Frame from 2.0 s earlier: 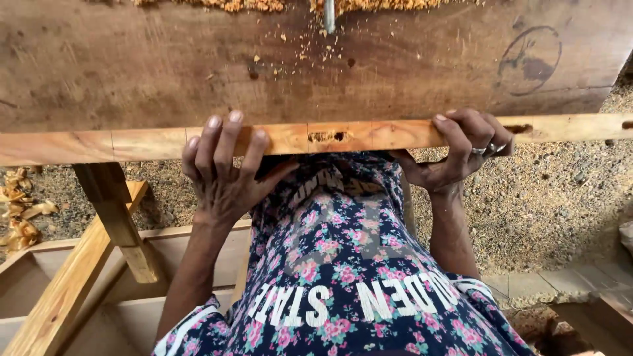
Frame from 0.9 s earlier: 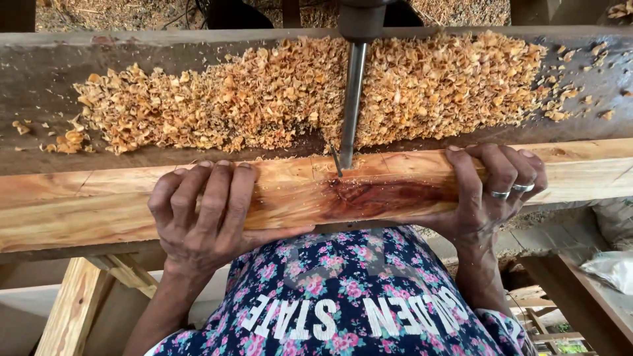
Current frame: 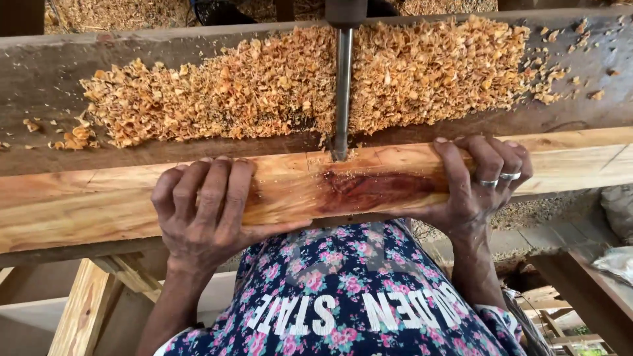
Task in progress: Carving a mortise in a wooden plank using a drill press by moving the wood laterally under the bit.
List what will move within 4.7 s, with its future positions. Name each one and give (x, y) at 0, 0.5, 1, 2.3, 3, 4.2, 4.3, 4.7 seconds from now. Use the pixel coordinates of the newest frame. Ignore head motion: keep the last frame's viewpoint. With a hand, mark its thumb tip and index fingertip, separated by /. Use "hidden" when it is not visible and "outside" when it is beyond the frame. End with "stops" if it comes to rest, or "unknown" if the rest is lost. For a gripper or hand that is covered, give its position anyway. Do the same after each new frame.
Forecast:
long wooden plank with dark red patch: (321, 186) (320, 175) (317, 172) (296, 197) (300, 187) (301, 183) stops
left hand: (305, 227)/(242, 167) (302, 219)/(235, 154) (302, 215)/(231, 147) (277, 237)/(222, 183) (281, 228)/(226, 173) (260, 204)/(224, 169) (255, 200)/(223, 169) (270, 207)/(223, 166)
right hand: (396, 196)/(442, 141) (404, 185)/(444, 126) (394, 169)/(446, 121) (400, 212)/(448, 150) (435, 178)/(454, 145) (408, 208)/(451, 149) (405, 209)/(451, 148) (403, 207)/(453, 146)

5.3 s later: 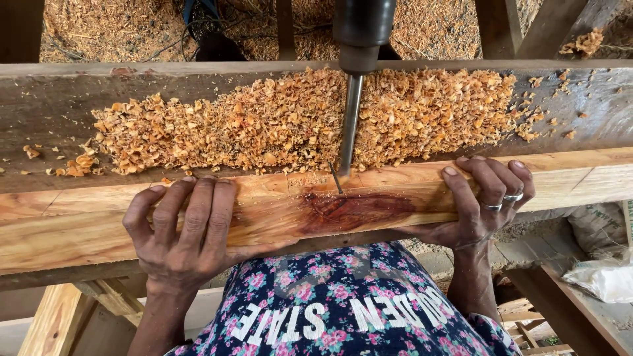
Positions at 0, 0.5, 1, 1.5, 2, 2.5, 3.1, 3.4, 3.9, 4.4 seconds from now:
long wooden plank with dark red patch: (303, 205) (303, 201) (303, 198) (304, 198) (306, 213) (307, 217) (308, 212) (308, 211) (309, 209) (314, 200)
left hand: (277, 237)/(227, 184) (285, 244)/(226, 180) (281, 233)/(225, 177) (226, 176)/(223, 169) (287, 256)/(230, 195) (286, 255)/(234, 200) (280, 252)/(235, 195) (273, 239)/(235, 194) (270, 232)/(235, 191) (288, 240)/(238, 179)
right hand: (408, 229)/(450, 171) (419, 225)/(452, 167) (427, 221)/(455, 164) (413, 222)/(456, 160) (388, 220)/(450, 175) (403, 226)/(444, 178) (413, 211)/(447, 172) (419, 206)/(447, 172) (416, 208)/(449, 170) (414, 205)/(455, 165)

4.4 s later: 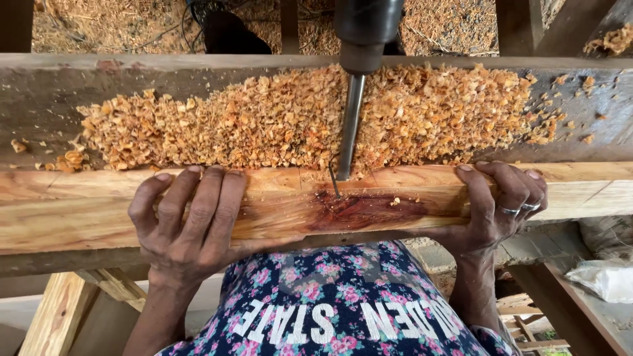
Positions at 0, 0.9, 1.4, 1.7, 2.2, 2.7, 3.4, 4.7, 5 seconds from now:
left hand: (285, 242)/(235, 176) (268, 239)/(232, 186) (281, 243)/(231, 181) (272, 242)/(232, 180) (272, 239)/(233, 177) (267, 239)/(234, 176) (265, 238)/(225, 167) (291, 249)/(235, 185) (218, 179)/(217, 169)
right hand: (418, 209)/(465, 169) (425, 208)/(456, 175) (421, 209)/(457, 172) (414, 212)/(460, 169) (421, 215)/(464, 166) (406, 214)/(460, 171) (440, 193)/(463, 158) (416, 225)/(466, 170) (448, 189)/(462, 155)

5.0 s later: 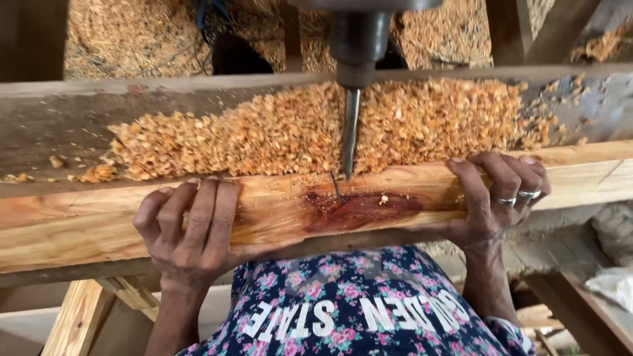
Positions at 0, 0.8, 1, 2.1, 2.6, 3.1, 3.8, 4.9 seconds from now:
long wooden plank with dark red patch: (306, 204) (325, 201) (321, 216) (298, 221) (297, 220) (296, 217) (297, 215) (297, 208)
left hand: (229, 191)/(228, 182) (303, 243)/(252, 180) (303, 251)/(252, 198) (274, 263)/(226, 205) (275, 258)/(224, 203) (274, 256)/(224, 202) (264, 247)/(225, 200) (275, 248)/(224, 190)
right hand: (442, 194)/(454, 161) (442, 210)/(480, 161) (407, 238)/(463, 181) (400, 232)/(440, 183) (397, 232)/(439, 182) (400, 230)/(439, 180) (400, 234)/(441, 179) (406, 227)/(446, 170)

